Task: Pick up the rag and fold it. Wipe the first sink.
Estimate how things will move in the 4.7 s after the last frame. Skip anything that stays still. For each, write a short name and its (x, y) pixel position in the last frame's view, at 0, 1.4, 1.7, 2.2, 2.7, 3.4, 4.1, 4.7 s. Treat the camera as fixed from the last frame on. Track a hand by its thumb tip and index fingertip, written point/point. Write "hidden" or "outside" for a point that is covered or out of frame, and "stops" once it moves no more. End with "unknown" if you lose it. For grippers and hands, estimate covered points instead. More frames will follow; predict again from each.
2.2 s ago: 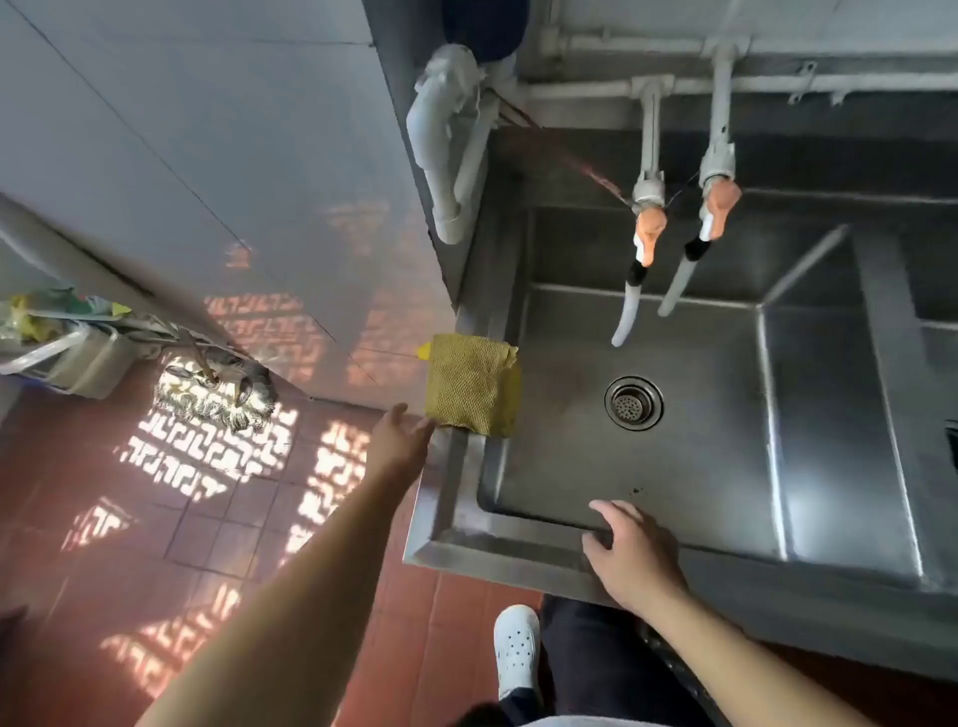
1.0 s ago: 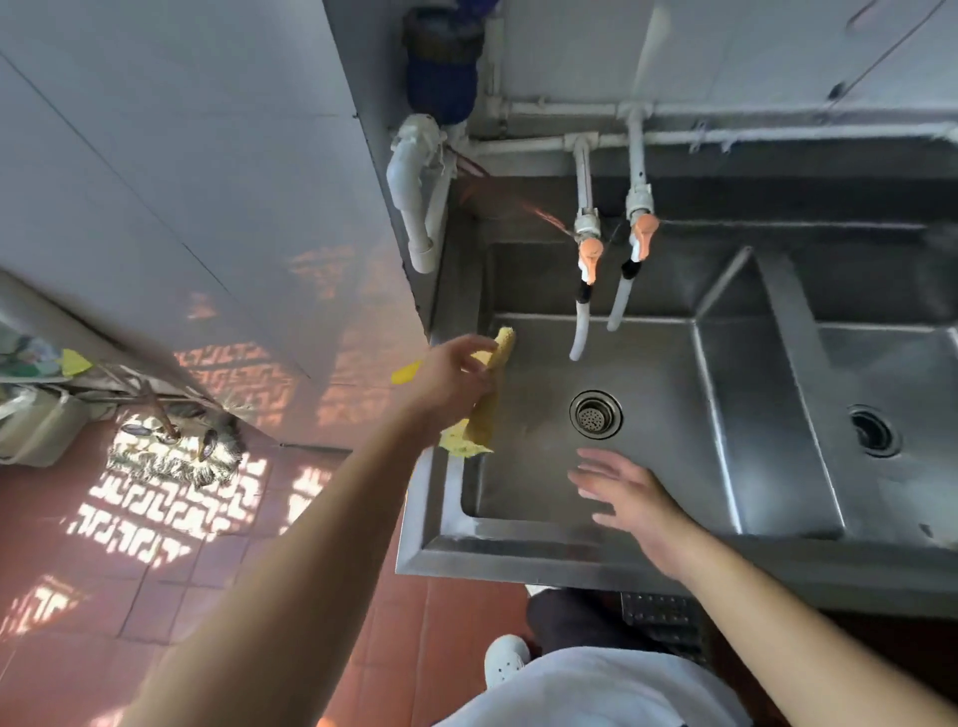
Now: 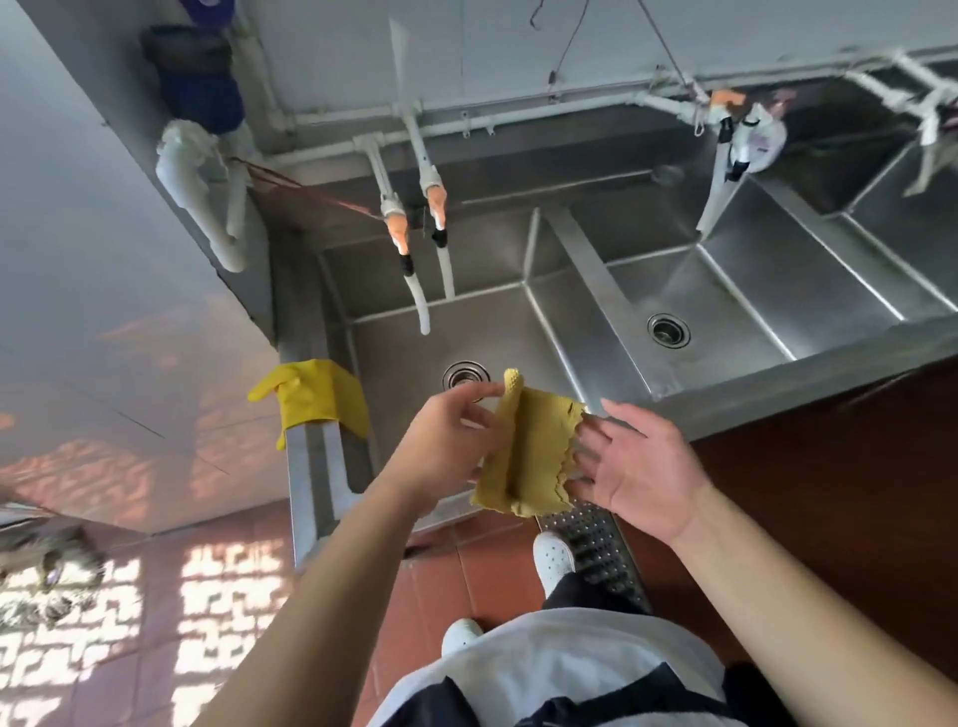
yellow mesh rag: (527, 450) (598, 331) (601, 306) (540, 350) (472, 360) (446, 333) (457, 319) (517, 304)
left hand: (496, 431)/(513, 393) (604, 370)/(591, 352) (602, 327)/(585, 305) (536, 335)/(537, 332) (465, 357)/(454, 350) (473, 323)/(445, 322) (478, 295)/(452, 307) (538, 287)/(526, 287)
right hand: (594, 406)/(557, 410) (602, 301)/(587, 292) (598, 298)/(580, 290) (581, 310)/(575, 301) (560, 284)/(559, 255) (560, 273)/(563, 246) stops

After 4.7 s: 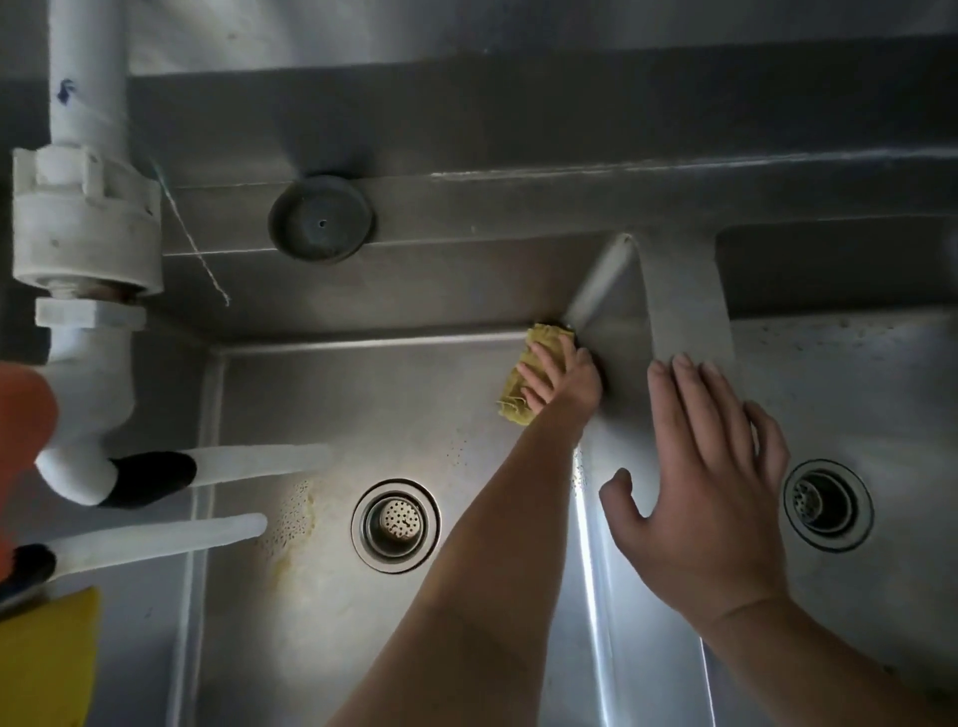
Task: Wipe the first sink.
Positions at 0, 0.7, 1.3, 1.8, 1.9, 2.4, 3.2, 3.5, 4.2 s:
yellow mesh rag: (536, 373) (538, 436) (536, 584) (549, 570) (552, 540) (443, 359) (493, 619) (502, 602) (527, 615)
left hand: (585, 359)/(565, 340) (569, 489)/(577, 422) (529, 655)/(579, 604) (533, 594)/(560, 562) (523, 549)/(547, 521) (476, 401)/(460, 356) (502, 704)/(515, 631) (485, 677)/(526, 610) outside
right hand: (627, 469)/(664, 366) (629, 470)/(667, 366) (625, 469)/(668, 368) (625, 463)/(666, 367) (625, 463)/(668, 367) (625, 463)/(669, 368) (620, 469)/(666, 369) (613, 471)/(664, 371) (487, 702)/(466, 609)

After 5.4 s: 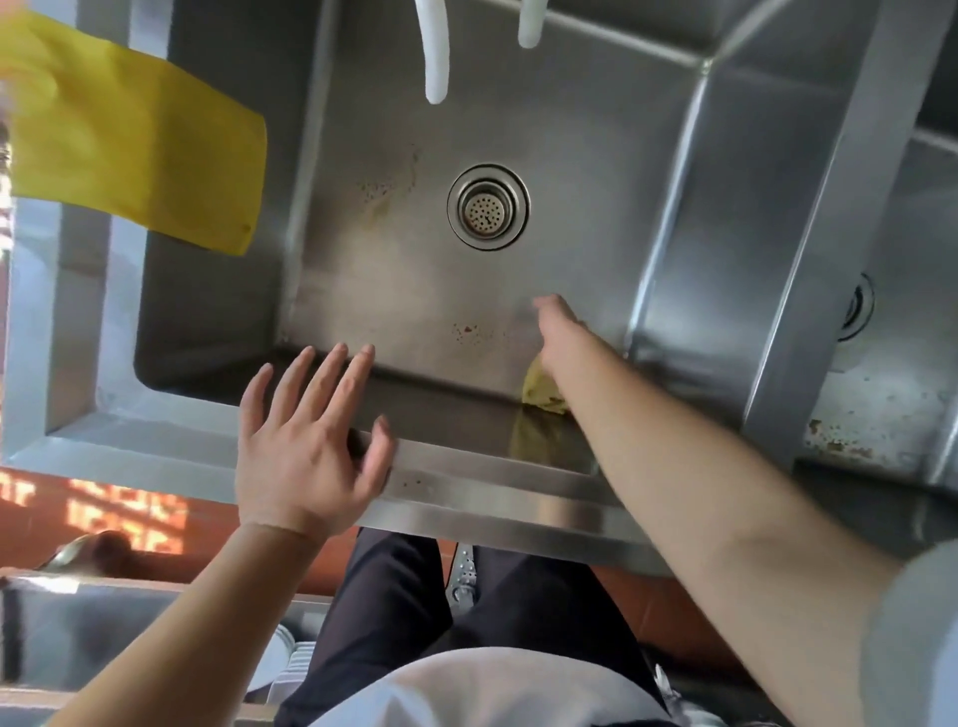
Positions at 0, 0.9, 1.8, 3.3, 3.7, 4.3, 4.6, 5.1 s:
yellow mesh rag: (545, 384) (462, 336) (518, 367) (488, 379) (310, 344) (351, 206) (414, 245) (293, 224)
left hand: (377, 411)/(358, 347) (377, 411)/(359, 352) (376, 414)/(355, 368) (129, 356)/(13, 346) (117, 364)/(6, 342) (126, 368)/(9, 345) (130, 369)/(11, 347) (133, 368)/(18, 348)
right hand: (537, 302)/(558, 325) (466, 361)/(453, 345) (530, 379)/(528, 382) (509, 383)/(484, 366) (342, 348)/(323, 338) (369, 183)/(374, 170) (451, 226)/(445, 210) (318, 219)/(302, 178)

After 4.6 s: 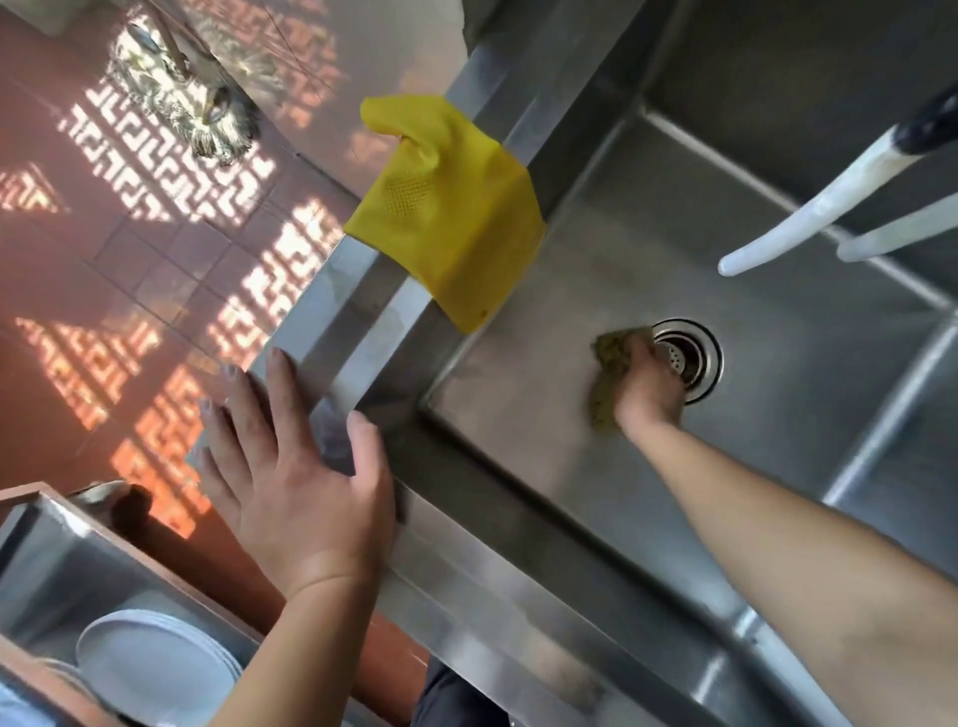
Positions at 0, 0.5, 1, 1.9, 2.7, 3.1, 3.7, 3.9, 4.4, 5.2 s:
yellow mesh rag: (612, 378) (518, 320) (614, 267) (593, 307) (634, 321) (598, 290) (618, 169) (702, 218) (740, 327) (742, 539)
left hand: (350, 419)/(263, 356) (351, 419)/(265, 359) (355, 419)/(266, 358) (351, 414)/(270, 358) (668, 477)/(649, 441) (646, 329)/(612, 271) (667, 219)/(631, 175) (715, 297)/(720, 239) (715, 375)/(739, 329) (662, 529)/(711, 565)
right hand: (636, 365)/(632, 346) (514, 311)/(515, 270) (616, 300)/(611, 250) (570, 339)/(576, 291) (749, 535)/(791, 491) (706, 445)/(767, 401) (696, 433)/(776, 389) (699, 436)/(772, 391) (723, 449)/(764, 427) (791, 688)/(772, 672)

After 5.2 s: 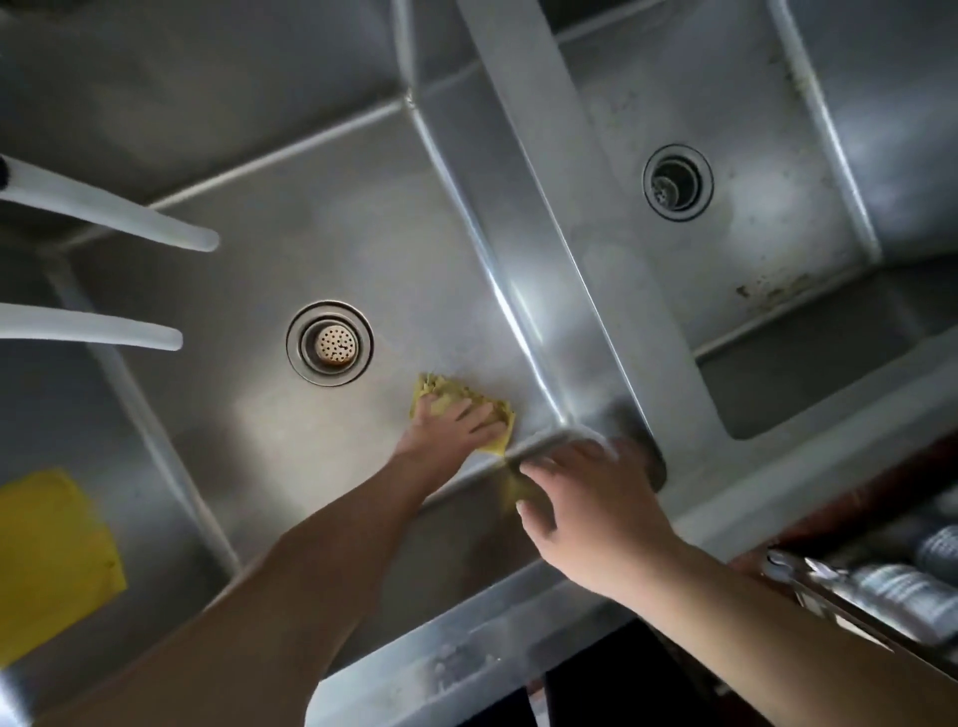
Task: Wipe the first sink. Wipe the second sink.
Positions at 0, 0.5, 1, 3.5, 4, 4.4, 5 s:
yellow mesh rag: (463, 411) (463, 445) outside (665, 18) (640, 153) (632, 65) (565, 72)
left hand: (454, 441)/(502, 418) (440, 451)/(467, 406) (894, 469)/outside (648, 198)/(580, 124) (650, 203)/(578, 127) (636, 217)/(573, 130) (638, 210)/(577, 127)
right hand: (519, 497)/(529, 481) (526, 512)/(543, 503) outside/(940, 331) (629, 87)/(637, 41) (629, 199)/(602, 162) (596, 107)/(607, 62) (505, 131)/(501, 65)

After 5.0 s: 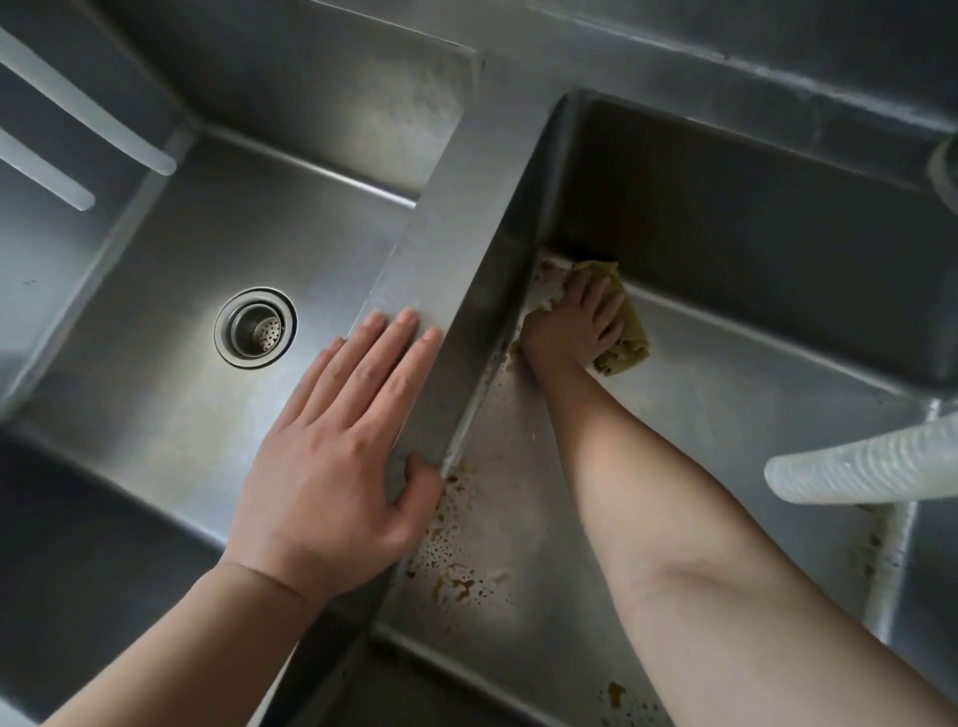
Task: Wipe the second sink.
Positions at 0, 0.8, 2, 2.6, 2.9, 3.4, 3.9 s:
yellow mesh rag: (611, 316) (506, 461) (488, 486) (576, 337) (511, 327) (492, 483) (532, 284)
right hand: (541, 318)/(586, 272) (484, 523)/(452, 461) (502, 522)/(477, 474) (578, 342)/(568, 330) (509, 357)/(515, 343) (508, 489)/(481, 452) (530, 252)/(546, 252)

